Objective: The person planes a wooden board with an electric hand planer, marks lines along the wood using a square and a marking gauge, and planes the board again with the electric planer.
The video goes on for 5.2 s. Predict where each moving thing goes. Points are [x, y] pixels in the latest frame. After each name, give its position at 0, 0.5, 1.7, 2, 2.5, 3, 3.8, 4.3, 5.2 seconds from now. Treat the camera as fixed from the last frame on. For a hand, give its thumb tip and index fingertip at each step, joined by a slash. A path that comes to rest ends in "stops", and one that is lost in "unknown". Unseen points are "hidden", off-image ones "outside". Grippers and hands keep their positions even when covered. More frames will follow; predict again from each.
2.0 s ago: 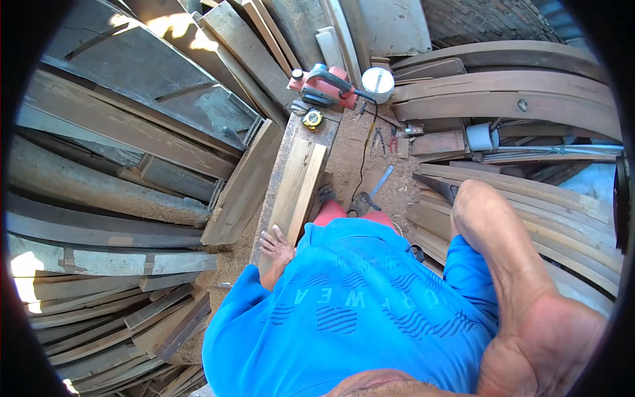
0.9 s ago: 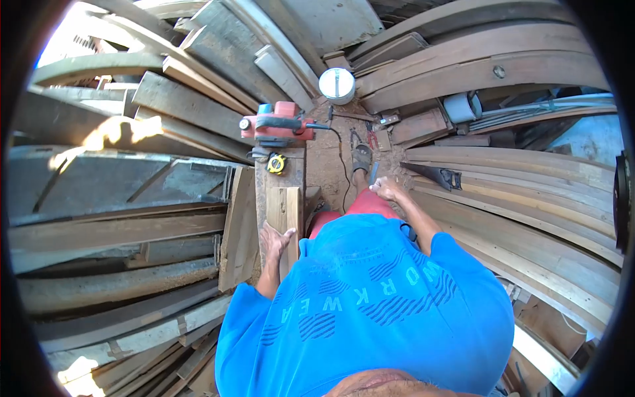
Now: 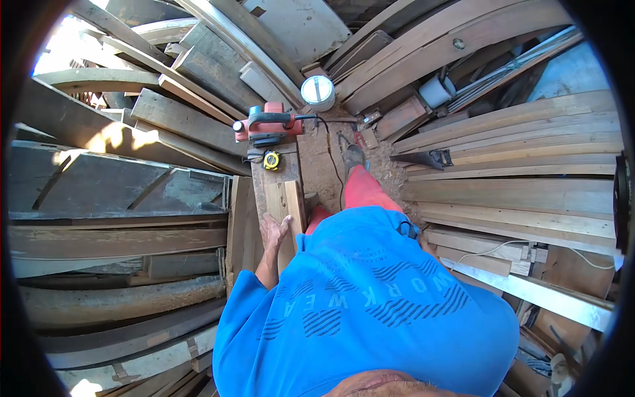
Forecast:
open white bucket of tools: [438, 90] [438, 90] [438, 90] [438, 90] [440, 100] [442, 104] [316, 194] [273, 232] [271, 234]
left hand: [290, 217]/[268, 215] [286, 215]/[264, 217] [302, 209]/[273, 212] [287, 215]/[269, 221] [289, 213]/[276, 220] [293, 208]/[286, 217] [322, 222]/[299, 209] [278, 247]/[266, 246] [278, 251]/[270, 244]
right hand: [403, 224]/[403, 231] [388, 193]/[390, 199] [437, 110]/[431, 117] [450, 91]/[437, 99] [443, 103]/[438, 104] [442, 117]/[437, 116] [345, 194]/[343, 204] [299, 218]/[306, 212] [288, 244]/[294, 238]

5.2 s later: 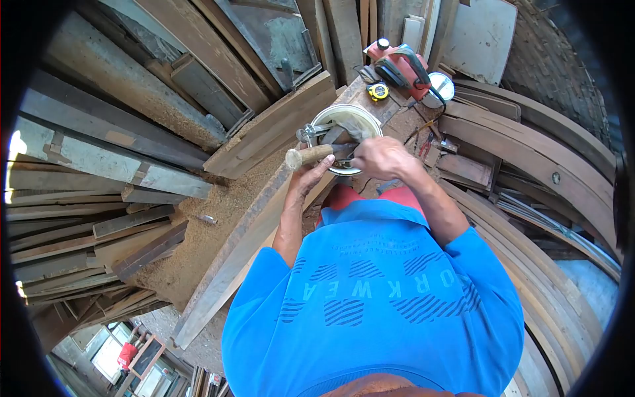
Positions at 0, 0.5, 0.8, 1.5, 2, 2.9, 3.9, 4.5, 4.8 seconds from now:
long pale wooden board: [256, 241] [256, 241] [256, 241] [256, 241] [256, 241] [256, 241] [256, 241] [213, 326] [202, 327]
open white bucket of tools: [345, 139] [356, 147] [414, 166] [507, 197] [510, 188] [503, 185] stops
left hand: [331, 158]/[324, 146] [332, 169]/[332, 152] [384, 166]/[388, 155] [422, 191]/[416, 181] [424, 193]/[412, 191] [414, 207]/[407, 205] [291, 265]/[289, 264] [250, 273]/[257, 273] [227, 290]/[234, 285]
right hand: [360, 161]/[367, 162] [398, 160]/[404, 164] [430, 187]/[426, 193] [498, 203]/[497, 202] [509, 190]/[506, 188] [485, 184]/[478, 188] [300, 195]/[291, 182] [270, 206]/[267, 195] [259, 226]/[258, 210]

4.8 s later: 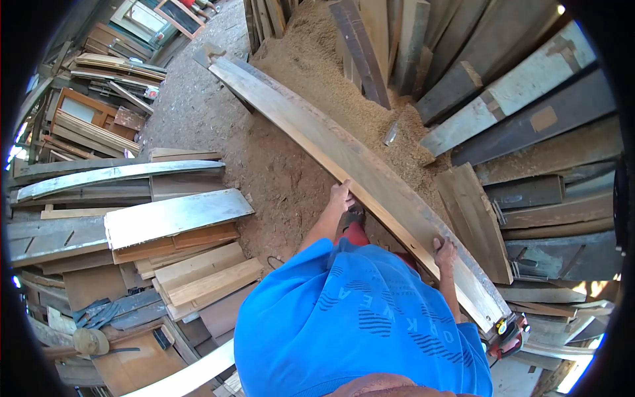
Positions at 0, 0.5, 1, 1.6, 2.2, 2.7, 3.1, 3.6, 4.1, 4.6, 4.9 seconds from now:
long pale wooden board: [357, 174] [344, 164] [374, 203] [377, 176] [344, 148] [336, 140] [337, 141] [344, 146] [373, 156] [377, 159] [371, 165]
black pencil: hidden hidden hidden [405, 227] [382, 206] [364, 188] [361, 191] [367, 203] [403, 174] [399, 171] [392, 177]
left hand: [349, 178]/[346, 182] [334, 159]/[329, 164] [332, 164]/[331, 167] [355, 151]/[349, 151] [317, 130]/[330, 120] [315, 126]/[327, 119] [316, 127]/[327, 119] [316, 130]/[327, 120] [339, 125]/[342, 113] [352, 124]/[350, 116] [342, 130]/[341, 121]
right hand: [435, 240]/[446, 238] [428, 236]/[441, 235] [424, 234]/[434, 240] [422, 204]/[428, 210] [375, 160]/[376, 159] [350, 150]/[354, 152] [345, 151]/[348, 152] [352, 174]/[353, 175] [398, 163]/[410, 173] [398, 163]/[408, 169] [390, 171]/[399, 175]

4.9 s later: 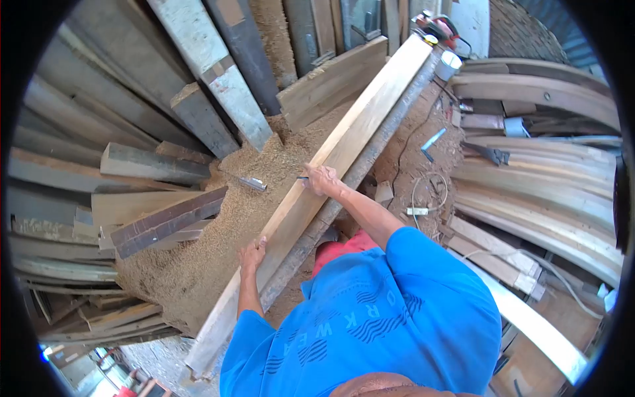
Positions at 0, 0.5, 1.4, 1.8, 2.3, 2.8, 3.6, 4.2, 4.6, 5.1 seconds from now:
long pale wooden board: [300, 203] [348, 152] [378, 103] [378, 103] [378, 103] [378, 103] [375, 99] [393, 96] [389, 106] [393, 106]
black pencil: [304, 178] [399, 207] [466, 164] [456, 154] [456, 154] [456, 154] hidden hidden hidden hidden
wooden marking gauge: hidden [435, 188] [435, 188] [435, 188] [435, 181] [411, 190] [428, 143] [432, 135] [433, 129] [474, 134]
left hand: [265, 239]/[254, 241] [320, 195]/[298, 170] [352, 165]/[346, 136] [361, 163]/[350, 135] [357, 166]/[338, 139] [355, 166]/[347, 135] [353, 161]/[346, 119] [362, 152]/[358, 137] [352, 172]/[346, 153] [372, 130]/[351, 113]
right hand: [307, 182]/[308, 171] [406, 209]/[407, 204] [481, 174]/[484, 171] [447, 190]/[450, 191] [438, 184]/[438, 185] [423, 191]/[419, 193] [443, 144]/[438, 145] [448, 137]/[443, 139] [451, 128]/[445, 131] [505, 133]/[494, 137]

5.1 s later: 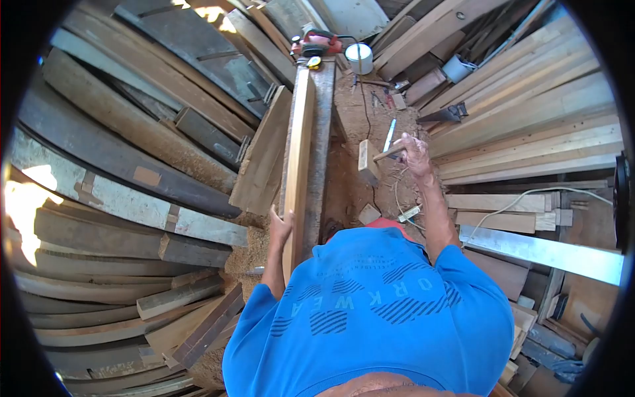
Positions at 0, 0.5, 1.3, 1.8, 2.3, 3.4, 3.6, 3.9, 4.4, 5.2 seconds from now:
long pale wooden board: [297, 179] [303, 158] [295, 53] [295, 53] [295, 53] [287, 238] [295, 235] [290, 207] [297, 140] [301, 121]
wooden marking gauge: [373, 161] [417, 146] [347, 48] [329, 29] [304, 55] [298, 83] [297, 108] [291, 114] [313, 101] [313, 116]
left hand: [291, 212]/[271, 205] [292, 169]/[274, 169] [339, 54]/[343, 57] [322, 34]/[317, 33] [306, 57]/[281, 77] [294, 199]/[305, 224] [292, 229]/[303, 247] [298, 204]/[304, 223] [324, 89]/[320, 112] [323, 98]/[320, 112]
right hand: [404, 135]/[396, 147] [438, 107]/[425, 121] [358, 47]/[345, 53] [330, 30]/[324, 37] [304, 51]/[303, 57] [301, 84]/[302, 87] [299, 106]/[299, 110] [289, 111]/[289, 116] [310, 100]/[301, 116] [309, 116]/[306, 125]

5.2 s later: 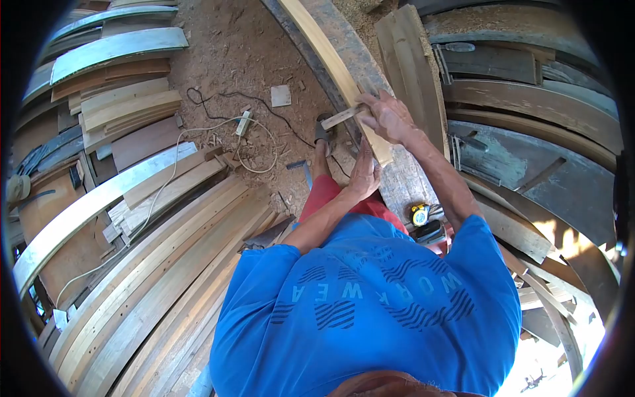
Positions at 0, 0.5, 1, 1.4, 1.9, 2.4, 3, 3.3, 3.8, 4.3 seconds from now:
long pale wooden board: [327, 58] [340, 68] [339, 58] [339, 58] [339, 58] [345, 80] [344, 78] [339, 70] [320, 51] [294, 18]
wooden marking gauge: [353, 112] [372, 147] [393, 107] [393, 144] [387, 153] [383, 156] [370, 137] [363, 132] [342, 86] [320, 52]
left hand: [378, 167]/[366, 140] [377, 168]/[376, 147] [357, 151]/[344, 126] [379, 128]/[380, 111] [379, 139]/[371, 113] [391, 188]/[377, 157] [391, 181]/[377, 157] [386, 166]/[373, 148] [383, 158]/[375, 152] [365, 120]/[359, 120]
right hand: [365, 116]/[361, 101] [384, 150]/[386, 145] [402, 104]/[395, 103] [407, 127]/[394, 132] [394, 143]/[381, 136] [389, 165]/[388, 153] [378, 145]/[380, 136] [373, 137]/[377, 130] [353, 90]/[352, 82] [328, 55]/[331, 49]

